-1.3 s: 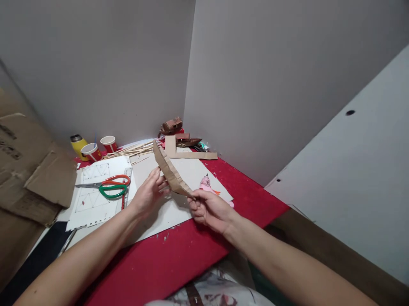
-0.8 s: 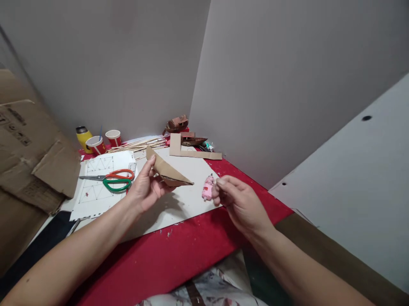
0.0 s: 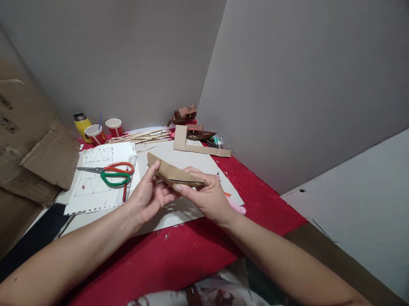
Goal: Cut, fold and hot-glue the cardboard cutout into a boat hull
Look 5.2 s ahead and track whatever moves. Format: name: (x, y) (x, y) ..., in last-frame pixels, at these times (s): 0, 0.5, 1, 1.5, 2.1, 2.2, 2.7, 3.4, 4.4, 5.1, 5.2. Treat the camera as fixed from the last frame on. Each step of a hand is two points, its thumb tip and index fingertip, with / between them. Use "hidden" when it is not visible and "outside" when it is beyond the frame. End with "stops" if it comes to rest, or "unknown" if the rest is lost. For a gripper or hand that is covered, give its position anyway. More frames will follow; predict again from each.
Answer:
cardboard boat hull: (174, 174) (168, 162) (163, 154) (176, 155) (175, 201) (174, 201) (174, 201) (174, 201) (174, 201) (174, 201) (170, 198)
pink hot glue gun: (230, 202) (230, 202) (230, 202) (230, 202) (230, 202) (230, 202) hidden hidden (223, 195) (232, 183) (232, 183)
left hand: (161, 163)/(172, 167) (155, 157)/(163, 159) (161, 163)/(153, 150) (173, 178)/(169, 147) (171, 170)/(171, 172) (168, 161)/(163, 167) (170, 160)/(161, 178) (172, 167)/(190, 184) (149, 153)/(145, 159) (161, 179)/(158, 165) (160, 179)/(158, 165)
right hand: (174, 186)/(173, 185) (177, 185)/(172, 171) (179, 181)/(176, 182) (205, 158)/(204, 177) (180, 185)/(184, 190) (183, 180)/(183, 181) (199, 172)/(186, 165) (193, 185)/(190, 192) (227, 205)/(224, 190) (188, 177)/(189, 183) (179, 176)/(183, 184)

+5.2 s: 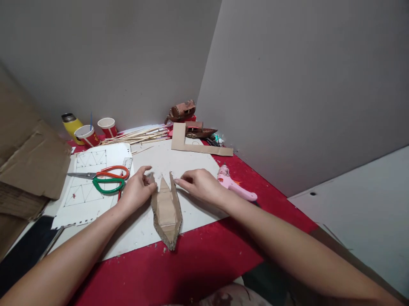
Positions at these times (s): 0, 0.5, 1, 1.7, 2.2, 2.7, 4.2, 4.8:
cardboard boat hull: (167, 211) (170, 212) (173, 208) (184, 206) (186, 209) (189, 197) (185, 209) (189, 205)
left hand: (157, 185)/(154, 169) (168, 183)/(172, 184) (167, 178)/(174, 181) (166, 179)/(164, 181) (168, 182)/(172, 182) (174, 188)/(171, 181) (171, 186)/(166, 202) (168, 185)/(172, 183)
right hand: (177, 181)/(182, 189) (172, 177)/(169, 185) (170, 179)/(170, 185) (171, 183)/(170, 182) (173, 187)/(178, 192) (175, 180)/(179, 182) (177, 189)/(187, 194) (176, 187)/(183, 194)

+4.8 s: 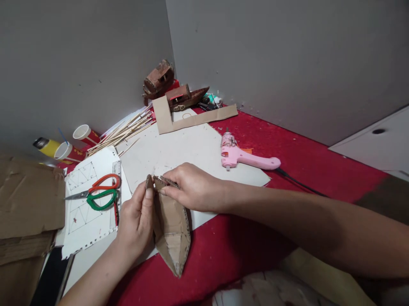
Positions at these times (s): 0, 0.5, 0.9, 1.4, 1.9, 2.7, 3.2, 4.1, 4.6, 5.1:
cardboard boat hull: (171, 224) (172, 227) (161, 218) (159, 220) (162, 223) (162, 226) (163, 226) (165, 238) (166, 245) (169, 248)
left hand: (153, 193)/(160, 186) (159, 193)/(164, 196) (149, 186)/(152, 175) (133, 183)/(154, 181) (159, 195)/(159, 185) (156, 193)/(160, 191) (155, 191)/(161, 190) (144, 184)/(158, 173) (149, 187)/(160, 172) (149, 188)/(162, 171)
right hand: (164, 189)/(173, 197) (166, 192)/(172, 198) (161, 196)/(171, 200) (161, 188)/(169, 199) (163, 197)/(167, 201) (171, 197)/(177, 202) (166, 190)/(173, 199) (160, 191)/(158, 195) (159, 194)/(160, 193) (158, 196)/(157, 197)

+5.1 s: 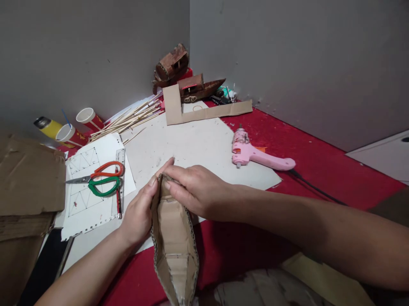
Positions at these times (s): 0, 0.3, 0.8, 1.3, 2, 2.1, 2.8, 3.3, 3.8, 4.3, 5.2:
cardboard boat hull: (174, 238) (171, 244) (170, 253) (170, 266) (167, 247) (165, 240) (170, 232) (174, 234) (168, 197) (167, 194) (183, 206)
left hand: (156, 177)/(170, 160) (159, 179)/(169, 165) (160, 181)/(171, 168) (167, 189)/(179, 167) (162, 180)/(190, 197) (156, 176)/(178, 187) (179, 196)/(178, 197) (174, 186)/(178, 200) (161, 191)/(163, 198) (153, 193)/(161, 198) (164, 195)/(170, 198)
right hand: (166, 185)/(163, 187) (168, 189)/(161, 186) (164, 196)/(160, 195) (166, 201)/(164, 201) (170, 185)/(175, 186) (169, 184)/(176, 184) (173, 181)/(175, 184) (173, 177)/(179, 180) (177, 159)/(183, 163) (176, 159)/(182, 162) (174, 189)/(176, 190)

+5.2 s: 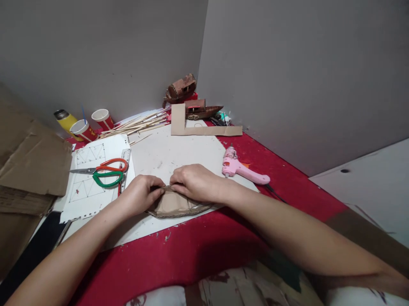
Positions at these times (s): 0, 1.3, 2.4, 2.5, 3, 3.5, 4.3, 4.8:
cardboard boat hull: (178, 203) (169, 173) (145, 159) (139, 158) (131, 160) (157, 183) (151, 160) (149, 152)
left hand: (163, 191)/(168, 195) (128, 147)/(128, 137) (130, 129)/(155, 134) (122, 126)/(149, 130) (119, 123)/(150, 129) (151, 142)/(175, 156) (149, 146)/(138, 127) (148, 165)/(114, 147)
right hand: (173, 187)/(173, 189) (177, 160)/(179, 164) (182, 142)/(181, 139) (180, 145)/(178, 139) (184, 151)/(171, 150) (201, 127)/(190, 122) (184, 141)/(181, 122) (175, 152)/(164, 147)

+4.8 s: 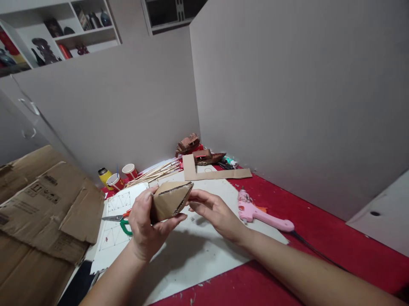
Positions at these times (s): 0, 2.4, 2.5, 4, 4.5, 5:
cardboard boat hull: (170, 201) (167, 235) (168, 235) (208, 268) (211, 271) (217, 271)
left hand: (169, 212)/(146, 198) (158, 191)/(185, 199) (159, 190)/(185, 199) (199, 222)/(198, 223) (201, 222)/(200, 222) (199, 219)/(199, 218)

